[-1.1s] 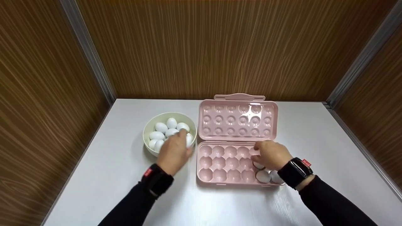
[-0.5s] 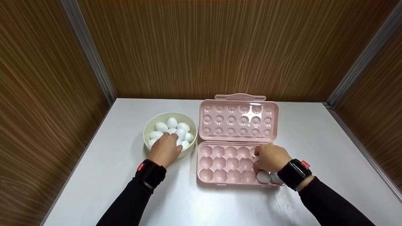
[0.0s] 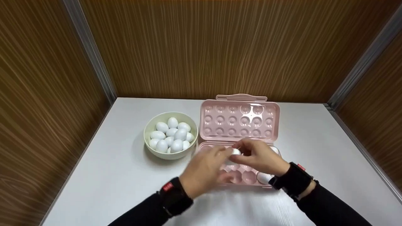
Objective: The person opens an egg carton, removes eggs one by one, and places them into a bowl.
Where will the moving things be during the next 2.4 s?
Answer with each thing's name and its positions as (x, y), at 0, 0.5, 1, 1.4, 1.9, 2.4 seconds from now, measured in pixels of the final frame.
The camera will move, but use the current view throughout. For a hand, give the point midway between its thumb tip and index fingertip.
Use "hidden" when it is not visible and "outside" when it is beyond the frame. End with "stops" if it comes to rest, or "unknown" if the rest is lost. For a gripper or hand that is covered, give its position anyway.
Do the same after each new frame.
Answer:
white egg: (235, 153) (223, 158) (203, 150) (187, 144) (169, 137) (169, 137)
white egg: (264, 178) (264, 178) (262, 177) (262, 176) (240, 164) (218, 154)
left hand: (234, 158) (226, 154) (178, 131) (176, 131) (231, 153) (229, 154)
right hand: (236, 155) (238, 162) (263, 177) (265, 176) (245, 163) (238, 159)

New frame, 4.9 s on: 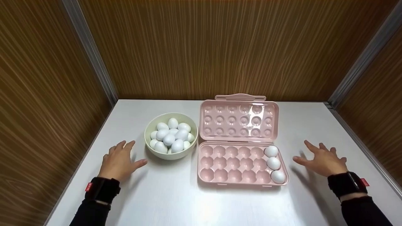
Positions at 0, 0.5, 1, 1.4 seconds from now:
right hand: (303, 147) (298, 148) (271, 148) (270, 149)

